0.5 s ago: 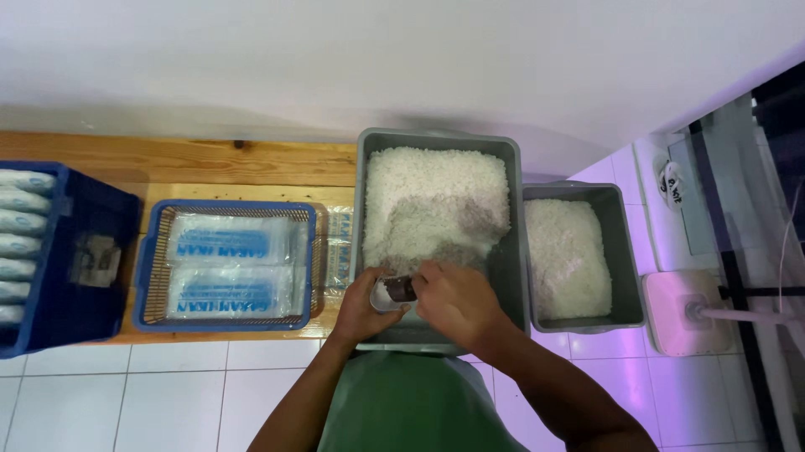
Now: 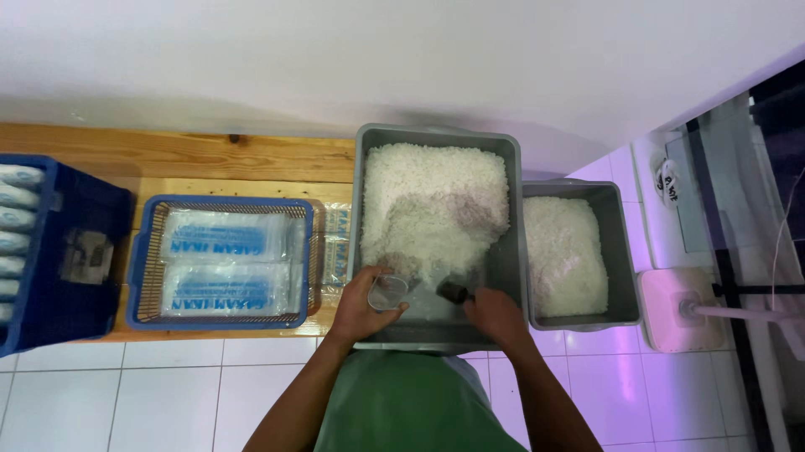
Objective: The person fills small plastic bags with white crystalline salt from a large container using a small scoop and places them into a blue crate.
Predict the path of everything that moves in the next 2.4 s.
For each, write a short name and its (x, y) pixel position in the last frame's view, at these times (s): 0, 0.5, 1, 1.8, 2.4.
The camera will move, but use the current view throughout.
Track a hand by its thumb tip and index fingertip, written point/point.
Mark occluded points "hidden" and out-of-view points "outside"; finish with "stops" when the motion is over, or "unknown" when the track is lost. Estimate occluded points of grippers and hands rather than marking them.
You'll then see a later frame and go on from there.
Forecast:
small dark brown scoop: (453, 293) (435, 261) (442, 277) (462, 297) (463, 263)
right hand: (468, 302)/(475, 307) (446, 274)/(452, 272) (468, 283)/(472, 279) (474, 307)/(481, 318) (474, 277)/(480, 274)

